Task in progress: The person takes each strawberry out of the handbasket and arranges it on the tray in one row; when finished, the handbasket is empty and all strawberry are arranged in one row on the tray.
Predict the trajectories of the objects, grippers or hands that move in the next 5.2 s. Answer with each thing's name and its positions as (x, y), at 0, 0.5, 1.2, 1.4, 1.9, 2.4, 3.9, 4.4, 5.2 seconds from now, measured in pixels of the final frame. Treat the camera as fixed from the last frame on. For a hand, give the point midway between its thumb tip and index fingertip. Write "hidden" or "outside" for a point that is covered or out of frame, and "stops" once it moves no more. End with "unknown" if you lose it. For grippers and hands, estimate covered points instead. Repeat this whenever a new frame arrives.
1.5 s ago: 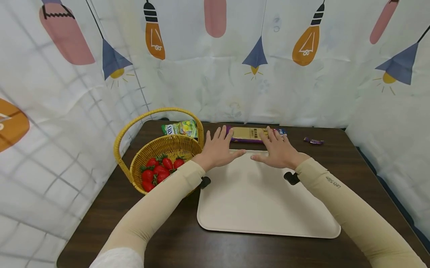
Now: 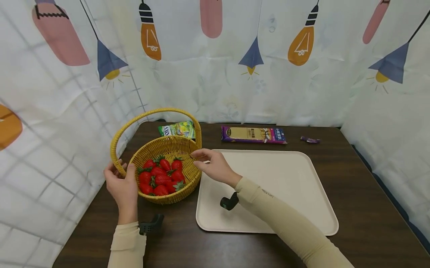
red strawberry: (173, 187) (173, 187) (173, 187) (173, 187) (169, 193) (169, 192) (207, 170) (220, 165) (216, 172)
right hand: (185, 160) (163, 166) (160, 186) (161, 191) (162, 195) (161, 197) (199, 166) (212, 159) (207, 170)

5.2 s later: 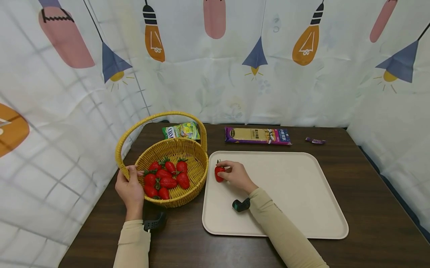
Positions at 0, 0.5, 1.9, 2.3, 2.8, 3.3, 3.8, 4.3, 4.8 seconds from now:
red strawberry: (183, 180) (183, 180) (183, 180) (183, 180) (183, 180) (183, 180) (181, 185) (179, 189) (178, 188)
right hand: (211, 171) (211, 172) (211, 161) (196, 161) (174, 163) (168, 170) (168, 185) (169, 192) (168, 191)

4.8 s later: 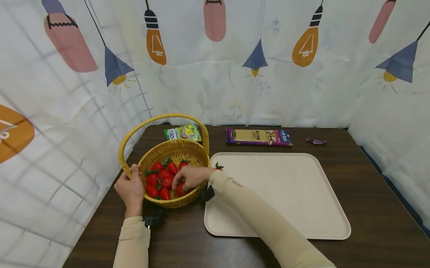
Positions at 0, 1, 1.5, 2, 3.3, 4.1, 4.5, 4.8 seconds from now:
red strawberry: (180, 189) (204, 168) (219, 169) (236, 167) (228, 176) stops
right hand: (170, 192) (194, 167) (212, 168) (229, 163) (222, 173) (224, 169) (226, 163) (216, 160)

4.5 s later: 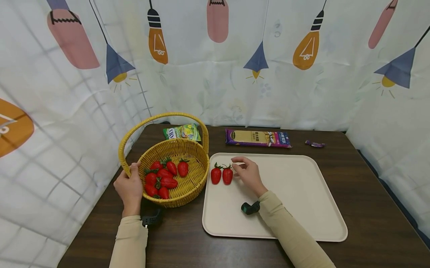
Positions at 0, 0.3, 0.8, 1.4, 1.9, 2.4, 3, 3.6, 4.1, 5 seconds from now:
red strawberry: (169, 182) (169, 182) (169, 182) (169, 182) (169, 183) (169, 187) (169, 189) (172, 190) (172, 184) (186, 178)
right hand: (225, 163) (215, 160) (185, 163) (160, 169) (156, 180) (157, 188) (157, 192) (161, 196) (159, 186) (175, 177)

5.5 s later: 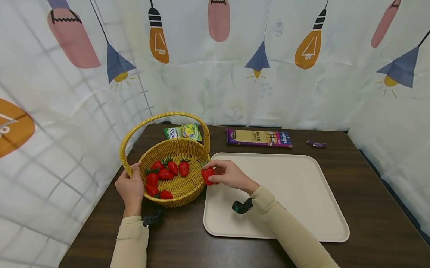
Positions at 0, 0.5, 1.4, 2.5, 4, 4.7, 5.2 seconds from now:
red strawberry: (208, 176) (227, 171) (247, 171) (240, 176) hidden (240, 176) (240, 176)
right hand: (198, 175) (219, 170) (239, 169) (234, 174) (203, 165) (166, 177) (160, 186)

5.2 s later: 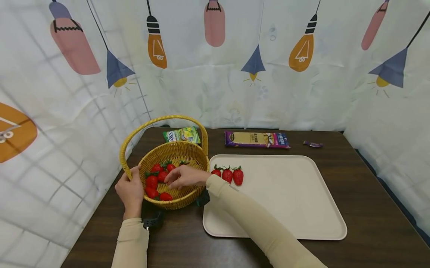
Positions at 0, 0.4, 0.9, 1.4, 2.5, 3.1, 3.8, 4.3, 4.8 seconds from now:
red strawberry: (165, 197) (165, 197) (166, 197) (169, 195) (195, 176) (223, 174) (249, 167) (254, 172) (251, 176)
right hand: (159, 188) (158, 196) (161, 200) (158, 196) (185, 176) (214, 171) (242, 163) (246, 169) (244, 173)

